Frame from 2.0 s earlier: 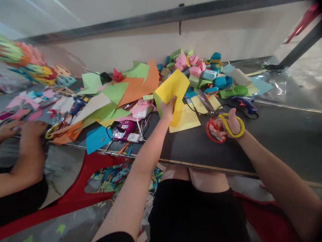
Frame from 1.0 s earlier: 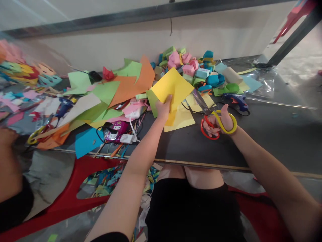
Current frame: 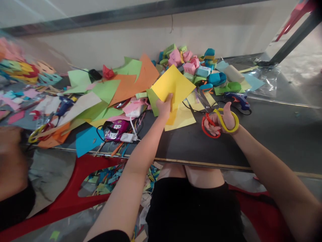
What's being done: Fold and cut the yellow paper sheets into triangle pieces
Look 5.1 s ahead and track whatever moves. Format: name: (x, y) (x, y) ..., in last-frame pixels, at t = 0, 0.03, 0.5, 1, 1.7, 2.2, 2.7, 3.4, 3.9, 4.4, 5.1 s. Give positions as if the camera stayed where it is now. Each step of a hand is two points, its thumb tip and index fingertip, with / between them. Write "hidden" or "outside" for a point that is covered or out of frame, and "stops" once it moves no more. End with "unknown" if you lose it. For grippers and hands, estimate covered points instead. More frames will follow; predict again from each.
yellow square paper sheet: (173, 86) (173, 86) (173, 86) (174, 85) (174, 84) (175, 87) (179, 90) stops
left hand: (172, 91)/(166, 88) (172, 91)/(166, 88) (171, 91)/(165, 88) (171, 91)/(166, 89) (171, 91)/(165, 89) (174, 93)/(167, 91) (176, 94)/(171, 93) (176, 95)/(173, 93) stops
right hand: (229, 99)/(207, 127) (229, 99)/(207, 127) (229, 99)/(207, 128) (228, 99)/(207, 127) (228, 101)/(204, 127) (233, 105)/(204, 127) (229, 102)/(201, 124) (231, 102)/(196, 125) (231, 104)/(196, 124) (230, 108)/(199, 125) (228, 112)/(202, 125)

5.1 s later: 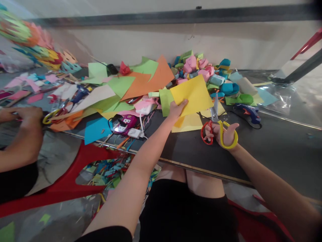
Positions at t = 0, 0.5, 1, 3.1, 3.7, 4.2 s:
yellow square paper sheet: (191, 96) (191, 96) (189, 95) hidden (183, 93) (184, 93)
right hand: (239, 123)/(210, 133) (238, 124)/(210, 133) (234, 125)/(209, 131) (244, 118)/(214, 138) (247, 116)/(213, 132) (245, 115)/(215, 131)

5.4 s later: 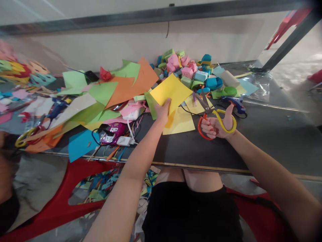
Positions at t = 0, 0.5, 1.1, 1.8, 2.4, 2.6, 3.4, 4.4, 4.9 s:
yellow square paper sheet: (171, 93) (171, 93) (177, 94) (181, 98) (181, 97) (174, 94) (177, 96) (168, 91) (170, 91)
left hand: (170, 97)/(163, 94) (171, 96)/(165, 94) (175, 99)/(170, 98) (178, 103)/(174, 101) (177, 100)/(172, 99) (173, 99)/(168, 97) (177, 99)/(173, 97) (169, 94)/(163, 93) (170, 95)/(165, 93)
right hand: (232, 102)/(210, 122) (232, 102)/(212, 122) (229, 104)/(209, 123) (228, 108)/(205, 125) (242, 104)/(212, 117) unknown

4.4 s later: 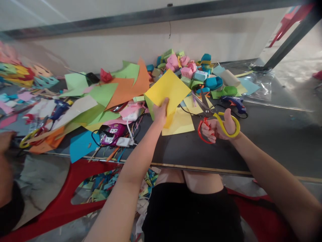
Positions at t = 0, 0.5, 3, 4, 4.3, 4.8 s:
scissors with red and yellow handles: (210, 115) (211, 115) (256, 128) (263, 134) stops
yellow square paper sheet: (168, 91) (169, 91) (119, 104) (174, 99) (175, 104) (158, 90)
yellow square paper sheet: hidden hidden hidden (179, 128) (171, 145) (194, 143)
left hand: (168, 95)/(163, 93) (169, 95)/(164, 94) (109, 112)/(104, 111) (167, 100)/(167, 104) (164, 100)/(165, 99) (154, 93)/(147, 84)
right hand: (227, 106)/(208, 129) (226, 106)/(210, 129) (236, 128)/(238, 127) (191, 120)/(187, 116) (189, 123)/(186, 117) (192, 159)/(188, 152)

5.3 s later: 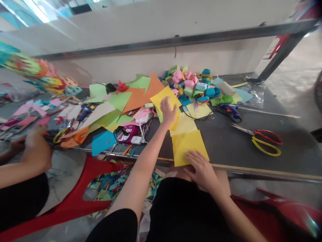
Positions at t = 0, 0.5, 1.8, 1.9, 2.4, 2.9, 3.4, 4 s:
yellow square paper sheet: (189, 148) (190, 134) (184, 134) (183, 137) (188, 144) (195, 125) (190, 117) (196, 110)
left hand: (177, 107)/(174, 103) (187, 115)/(186, 121) (170, 105)/(172, 106) (170, 105)/(172, 107) (171, 106)/(174, 108) (180, 108)/(181, 108) (189, 111)/(182, 109) (194, 116)/(186, 108)
right hand: (190, 166)/(184, 159) (197, 141)/(201, 143) (186, 134)/(188, 126) (186, 138)/(189, 126) (188, 147)/(193, 128) (191, 123)/(197, 128) (192, 120)/(194, 119) (201, 114)/(203, 117)

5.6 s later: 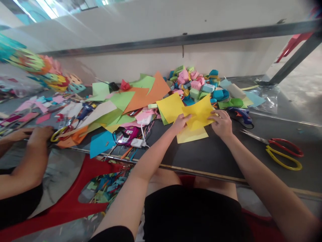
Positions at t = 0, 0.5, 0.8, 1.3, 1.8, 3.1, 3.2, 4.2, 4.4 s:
yellow square paper sheet: (198, 113) (200, 111) (198, 112) (198, 106) (199, 104) (203, 121) (203, 122) (205, 124) (206, 124)
left hand: (192, 112)/(190, 114) (194, 111)/(197, 112) (192, 112)/(194, 111) (188, 109)/(191, 111) (178, 101)/(189, 102) (198, 119)/(198, 119) (202, 126)/(199, 122) (201, 123)/(200, 126) (202, 123)/(199, 126)
right hand: (213, 121)/(206, 120) (211, 122)/(205, 112) (201, 128)/(201, 111) (197, 129)/(190, 122) (200, 121)/(194, 122) (205, 119)/(207, 112) (206, 118)/(206, 114) stops

